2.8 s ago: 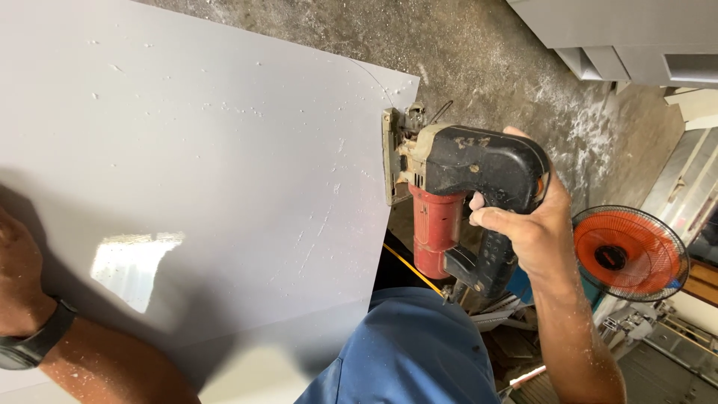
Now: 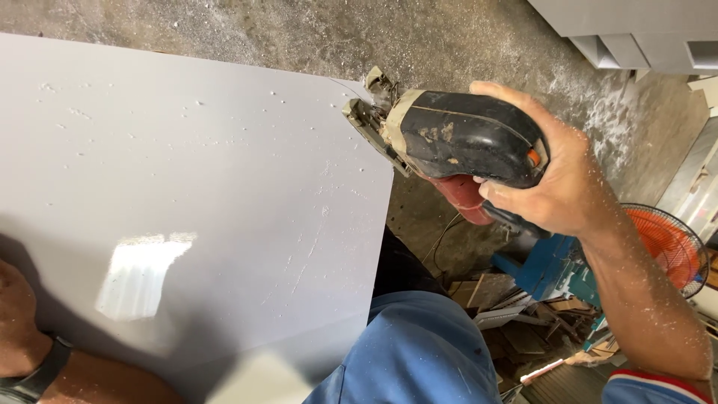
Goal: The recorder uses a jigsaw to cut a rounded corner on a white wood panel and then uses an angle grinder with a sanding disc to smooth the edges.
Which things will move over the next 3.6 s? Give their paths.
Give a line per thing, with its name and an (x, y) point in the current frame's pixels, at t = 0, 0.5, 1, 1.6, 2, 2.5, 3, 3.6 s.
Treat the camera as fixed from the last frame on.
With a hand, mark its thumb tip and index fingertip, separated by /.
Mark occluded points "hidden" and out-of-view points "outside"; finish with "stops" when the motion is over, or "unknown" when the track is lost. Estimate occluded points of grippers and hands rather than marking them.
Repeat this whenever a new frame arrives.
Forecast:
red and black jigsaw: (458, 151) (451, 146) (443, 137) (429, 122) (421, 113) (421, 89) (577, 111) (306, 338)
large glossy white panel: hidden hidden (191, 229) (195, 232) (196, 238) (163, 226) (5, 180) (5, 180)
right hand: (481, 187)/(480, 93) (476, 181)/(483, 83) (476, 177)/(459, 81) (478, 165)/(430, 72) (474, 153)/(422, 65) (457, 109)/(412, 13) (580, 137)/(591, 104) (360, 354)/(319, 355)

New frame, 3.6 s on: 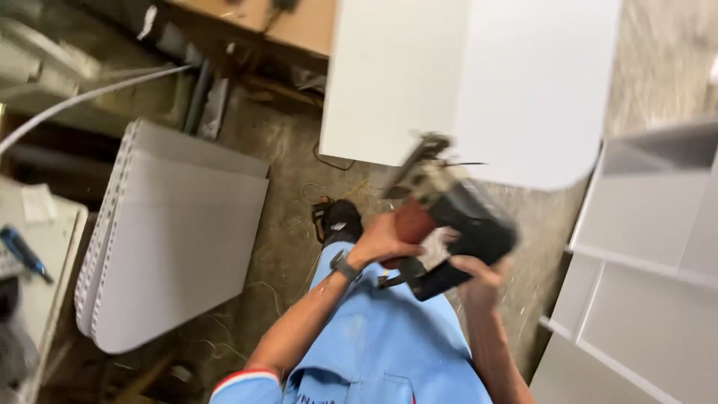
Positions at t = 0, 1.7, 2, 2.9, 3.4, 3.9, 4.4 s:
green angle grinder with sanding disc: hidden outside outside outside (330, 222) (348, 271) (375, 273)
left hand: (421, 253)/(414, 218) (226, 128)/(225, 130) unknown
right hand: (456, 260)/(468, 226) (296, 58)/(339, 46) (302, 64)/(347, 55) (292, 70)/(333, 79) (347, 247)/(349, 214) (374, 302)/(378, 283) (398, 300)/(396, 281)

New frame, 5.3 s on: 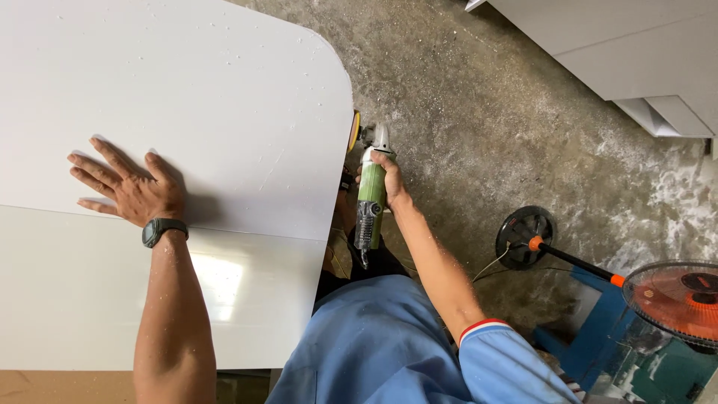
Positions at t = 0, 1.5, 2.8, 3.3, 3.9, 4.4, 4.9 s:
green angle grinder with sanding disc: (371, 185) (381, 164) (391, 131) (393, 116) (390, 88) (386, 71) (378, 48)
large glossy white panel: (163, 196) (186, 206) (200, 217) (203, 219) (209, 224) (218, 228) (226, 229)
left hand: (152, 153)/(89, 139) (153, 163)/(93, 148) (142, 171)/(97, 163) (146, 175)/(101, 164) (146, 179)/(97, 169) (151, 181)/(104, 173) (154, 183)/(108, 175)
right hand: (373, 155)/(364, 158) (376, 136)/(369, 142) (373, 105)/(370, 112) (374, 93)/(370, 97) (363, 68)/(361, 68) (356, 55)/(350, 42) (343, 38)/(337, 25)

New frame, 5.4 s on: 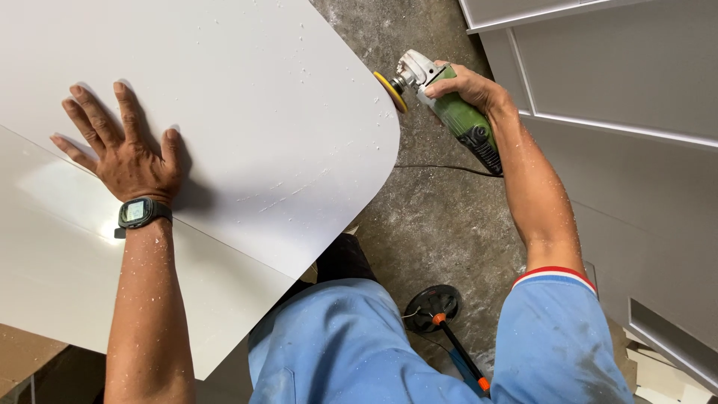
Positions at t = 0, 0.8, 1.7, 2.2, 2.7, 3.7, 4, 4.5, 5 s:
green angle grinder with sanding disc: (451, 109) (434, 154) (391, 211) (363, 234) (378, 221) (431, 171) (440, 154) (448, 130) (453, 138)
large glossy white panel: (179, 191) (185, 183) (184, 188) (177, 196) (174, 193) (181, 192) (182, 199) (193, 206) (195, 203)
left hand: (171, 123)/(121, 83) (167, 120)/(114, 81) (172, 114)/(118, 77) (170, 112)/(118, 73) (173, 111)/(120, 75) (169, 125)/(116, 85) (170, 132)/(116, 93) (177, 138)/(125, 102) (173, 135)/(120, 99)
right hand: (430, 92)/(427, 73) (425, 131)/(420, 113) (398, 186)/(385, 188) (377, 212)/(361, 211) (388, 197)/(376, 196) (426, 148)/(419, 143) (428, 132)/(421, 111) (430, 112)/(423, 95) (436, 123)/(428, 102)

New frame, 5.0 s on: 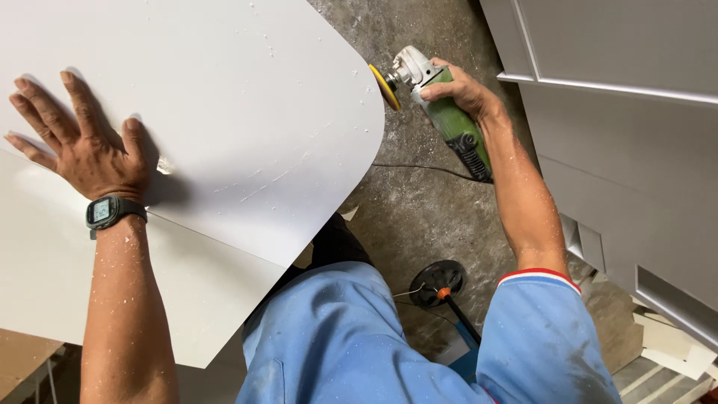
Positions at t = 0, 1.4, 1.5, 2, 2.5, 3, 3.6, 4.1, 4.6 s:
green angle grinder with sanding disc: (444, 112) (347, 220) (341, 219) (338, 210) (355, 199) (379, 177) (422, 134) (438, 101) (431, 63)
large glossy white panel: (168, 185) (148, 159) (151, 149) (147, 134) (142, 137) (145, 149) (161, 169) (173, 188) (184, 198)
left hand: (136, 114)/(73, 74) (136, 66)/(66, 18) (134, 64)/(64, 14) (122, 56)/(43, 1) (115, 59)/(39, 6) (118, 77)/(42, 25) (128, 102)/(54, 53) (133, 115)/(66, 74) (132, 124)/(68, 87)
right hand: (425, 95)/(418, 71) (361, 197)/(347, 196) (354, 196)/(344, 192) (350, 187)/(344, 177) (366, 173)/(358, 163) (384, 153)/(373, 149) (415, 115)/(406, 87) (420, 83)/(410, 56) (407, 52)/(396, 28)

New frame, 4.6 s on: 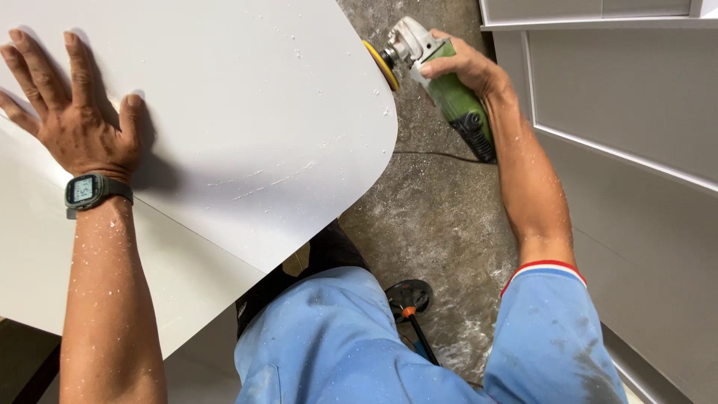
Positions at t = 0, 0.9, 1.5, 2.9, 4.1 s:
green angle grinder with sanding disc: (445, 88) (423, 166) (368, 233) (411, 185) (421, 170)
large glossy white panel: (174, 174) (166, 173) (160, 158) (265, 121) (239, 114)
left hand: (137, 87)/(75, 35) (110, 91)/(38, 34) (149, 69)/(83, 6) (377, 123)/(381, 63) (331, 140)/(338, 135)
right hand: (425, 73)/(417, 49) (415, 148)/(412, 122) (387, 213)/(371, 207) (431, 161)/(408, 164) (435, 143)/(416, 149)

